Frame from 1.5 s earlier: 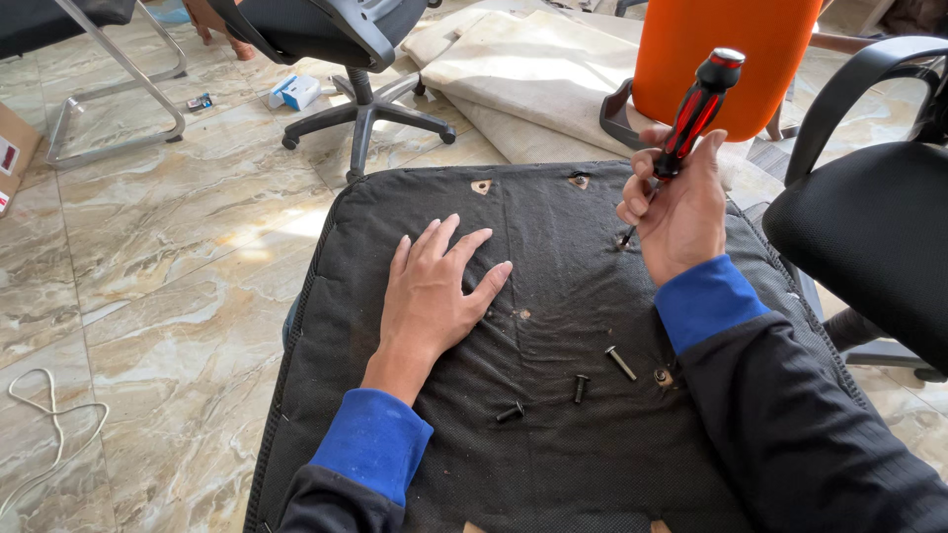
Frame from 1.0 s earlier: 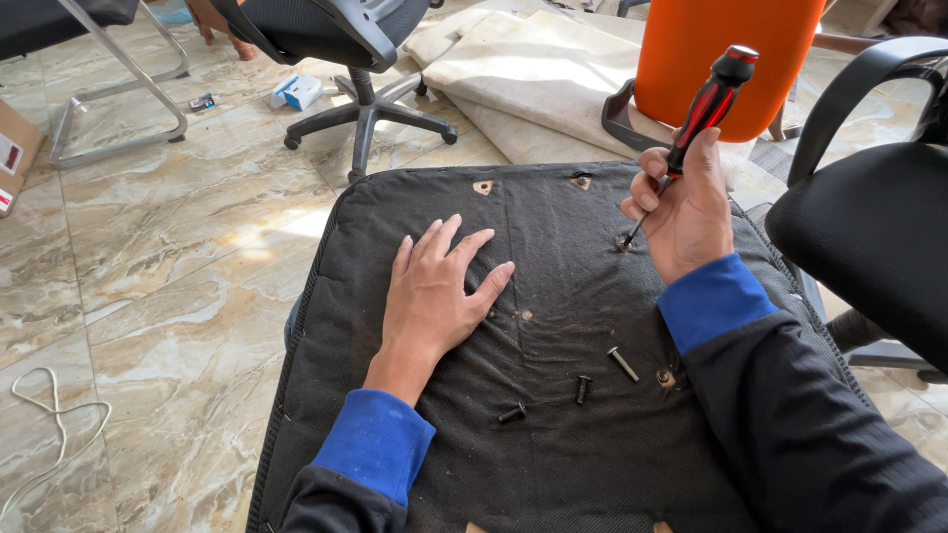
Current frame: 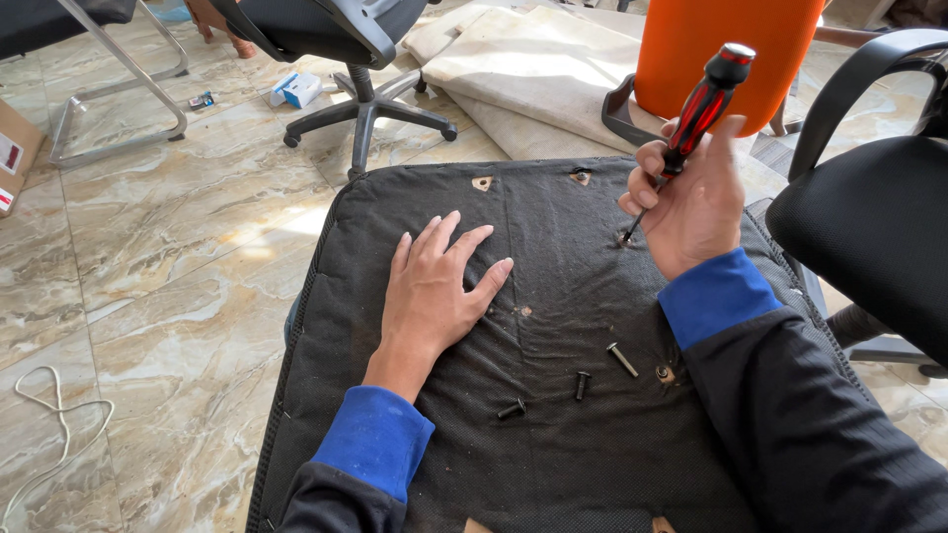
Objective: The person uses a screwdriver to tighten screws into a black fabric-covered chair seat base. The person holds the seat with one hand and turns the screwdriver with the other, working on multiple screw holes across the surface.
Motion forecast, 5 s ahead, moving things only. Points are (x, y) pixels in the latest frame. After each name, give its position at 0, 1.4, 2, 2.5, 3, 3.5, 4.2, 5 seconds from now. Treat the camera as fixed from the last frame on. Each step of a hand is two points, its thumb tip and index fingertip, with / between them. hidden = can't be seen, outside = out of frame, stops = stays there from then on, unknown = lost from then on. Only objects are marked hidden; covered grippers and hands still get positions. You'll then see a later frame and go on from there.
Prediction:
red and black screwdriver: (692, 126) (697, 124) (703, 128) (698, 121) (704, 128) (709, 131) (716, 167) (708, 181)
right hand: (750, 128)/(670, 142) (738, 121)/(678, 144) (744, 122)/(673, 142) (743, 123)/(674, 134) (753, 120)/(675, 144) (764, 124)/(681, 142) (755, 139)/(710, 147) (730, 154)/(703, 161)

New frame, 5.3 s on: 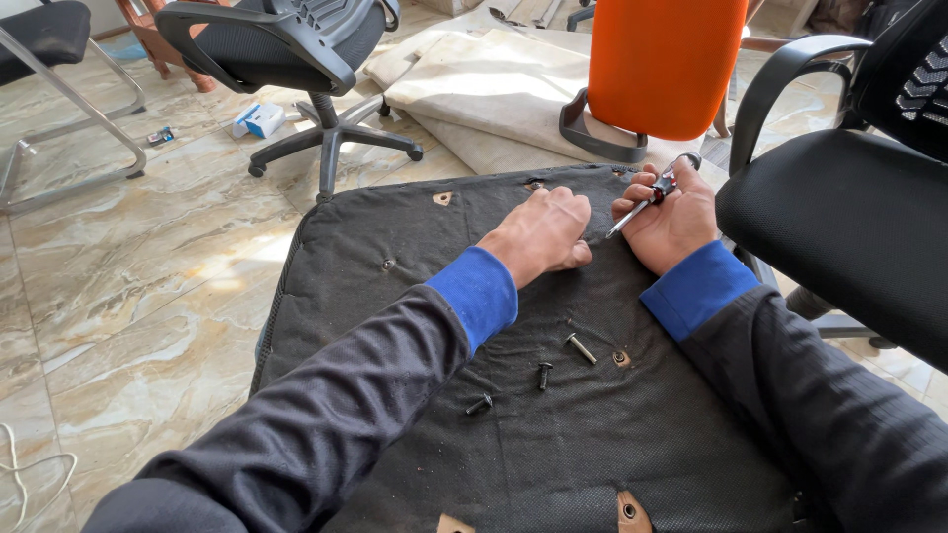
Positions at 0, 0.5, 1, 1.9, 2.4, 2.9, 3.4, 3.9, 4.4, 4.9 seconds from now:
red and black screwdriver: (662, 187) (663, 186) (660, 188) (675, 176) (581, 151) (435, 138) (408, 169) (411, 175) (411, 182) (415, 171)
dark metal screw: hidden hidden (563, 278) (617, 330) stops
dark metal screw: (390, 264) (390, 264) (390, 264) (390, 264) (390, 264) (390, 264) (400, 286) (398, 286) (395, 290) (404, 284)
left hand: (582, 251)/(569, 222) (571, 235)/(571, 211) (553, 286)/(556, 270) (526, 303)/(519, 270) (420, 312)/(402, 266) (425, 315)/(409, 271) stops
right hand: (678, 159)/(655, 169) (684, 157)/(653, 166) (680, 153)/(651, 166) (706, 151)/(670, 149) (585, 129)/(563, 134) (441, 128)/(418, 109) (422, 149)/(383, 150) (431, 143)/(387, 162) (430, 152)/(391, 169) (447, 144)/(415, 172)

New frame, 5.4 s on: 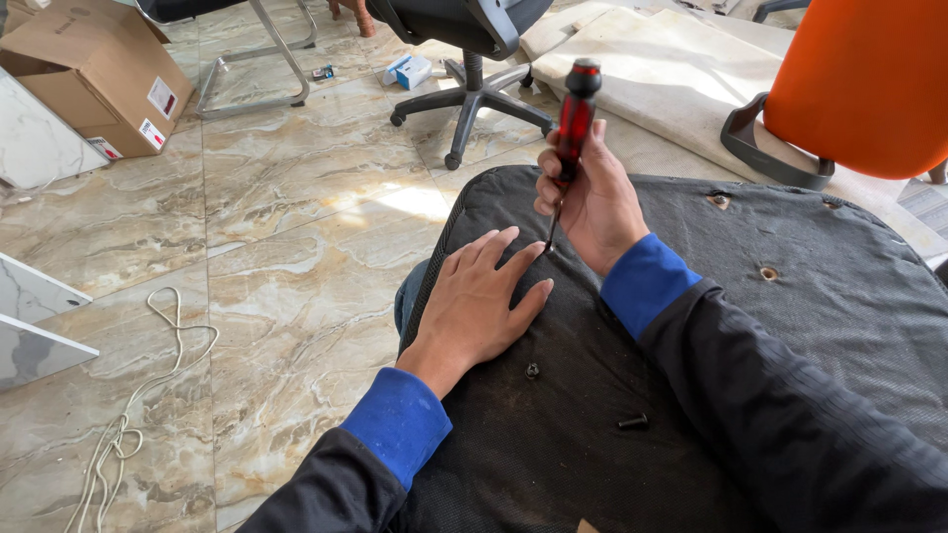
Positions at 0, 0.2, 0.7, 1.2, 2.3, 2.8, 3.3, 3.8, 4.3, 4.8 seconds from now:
dark metal screw: (548, 247) (547, 246) (552, 245) (560, 243) (573, 236) stops
right hand: (603, 123)/(560, 140) (612, 122)/(566, 142) (615, 125)/(571, 143) (609, 123)/(554, 150) (615, 126)/(564, 141) (622, 119)/(561, 155) (616, 125)/(557, 153) (613, 126)/(558, 148) (622, 129)/(560, 150) (630, 122)/(566, 147)

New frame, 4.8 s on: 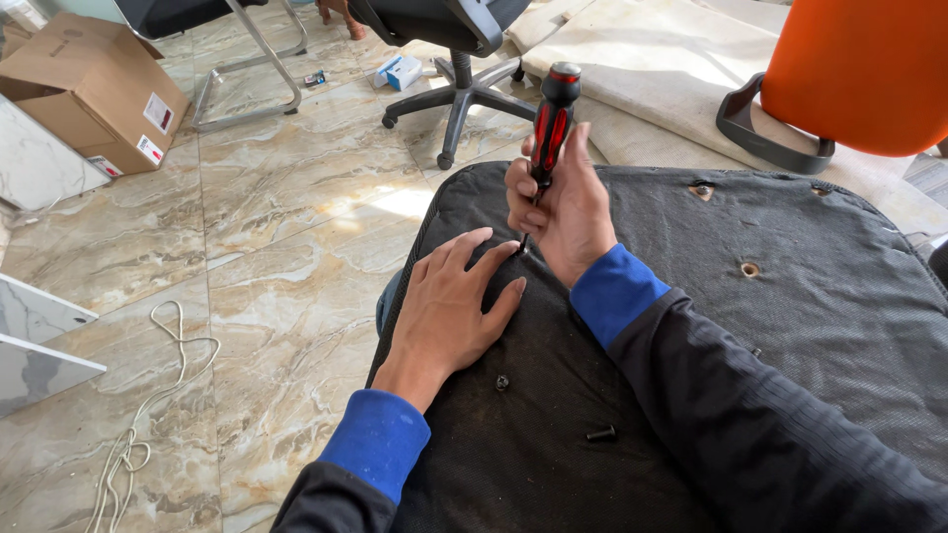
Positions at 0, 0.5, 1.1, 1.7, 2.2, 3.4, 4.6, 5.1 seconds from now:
red and black screwdriver: (548, 142) (550, 134) (558, 132) (560, 136) (531, 152) (533, 147) (543, 144) (558, 146)
right hand: (591, 124)/(530, 153) (585, 128)/(535, 154) (594, 127)/(540, 151) (589, 127)/(535, 161) (568, 131)/(518, 179) (562, 99)/(521, 106) (588, 105)/(542, 123) (598, 106)/(544, 120)

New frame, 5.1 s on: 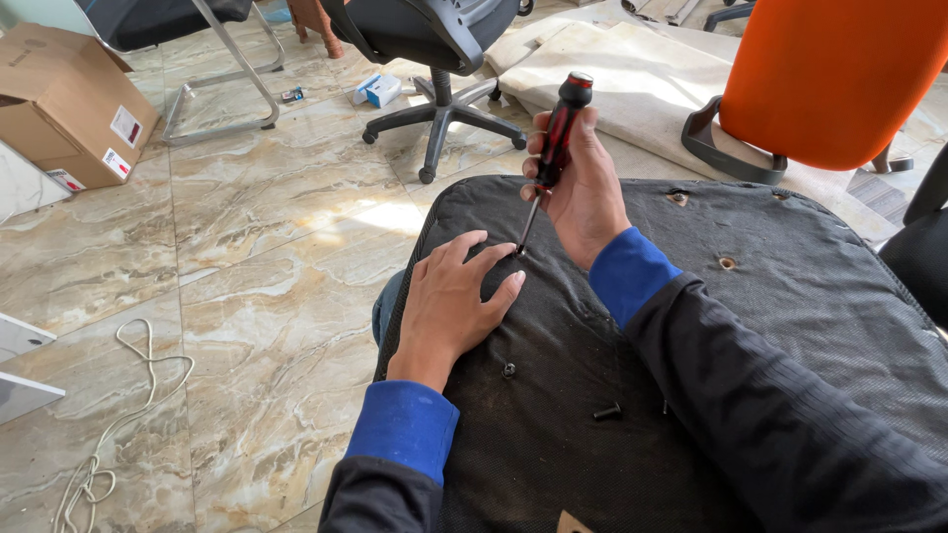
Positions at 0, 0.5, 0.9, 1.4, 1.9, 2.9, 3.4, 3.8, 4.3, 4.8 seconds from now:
red and black screwdriver: (555, 148) (551, 148) (553, 148) (543, 149) (551, 147) (535, 152) (533, 152) (546, 146) stops
right hand: (593, 111)/(541, 125) (599, 109)/(539, 126) (599, 112)/(539, 128) (587, 114)/(529, 132) (597, 111)/(538, 132) (576, 110)/(513, 136) (570, 117)/(527, 126) (592, 116)/(539, 133) (590, 107)/(528, 131) (599, 108)/(547, 126)

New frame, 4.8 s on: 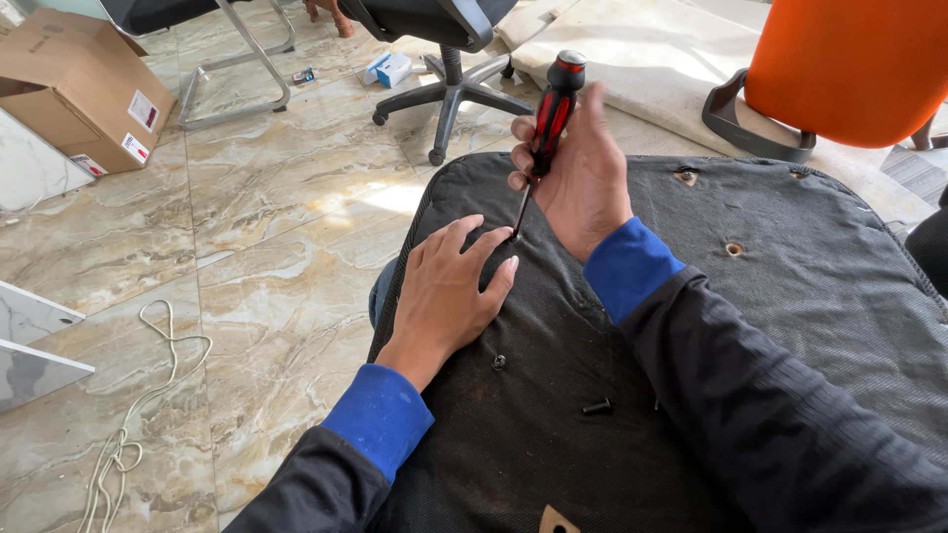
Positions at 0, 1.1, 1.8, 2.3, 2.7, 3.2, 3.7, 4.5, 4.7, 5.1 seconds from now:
left hand: (512, 265)/(503, 229) (513, 265)/(505, 229) (513, 265)/(505, 228) (513, 265)/(505, 229) (514, 265)/(506, 229) (513, 265)/(506, 228) (513, 264)/(506, 227) (512, 265)/(509, 232) (511, 262)/(508, 234) (512, 246)/(504, 233)
right hand: (598, 88)/(544, 109) (585, 96)/(540, 111) (570, 103)/(536, 106) (594, 88)/(529, 111) (602, 86)/(538, 113) (588, 96)/(538, 114) (608, 89)/(540, 117) (606, 93)/(538, 115) stops

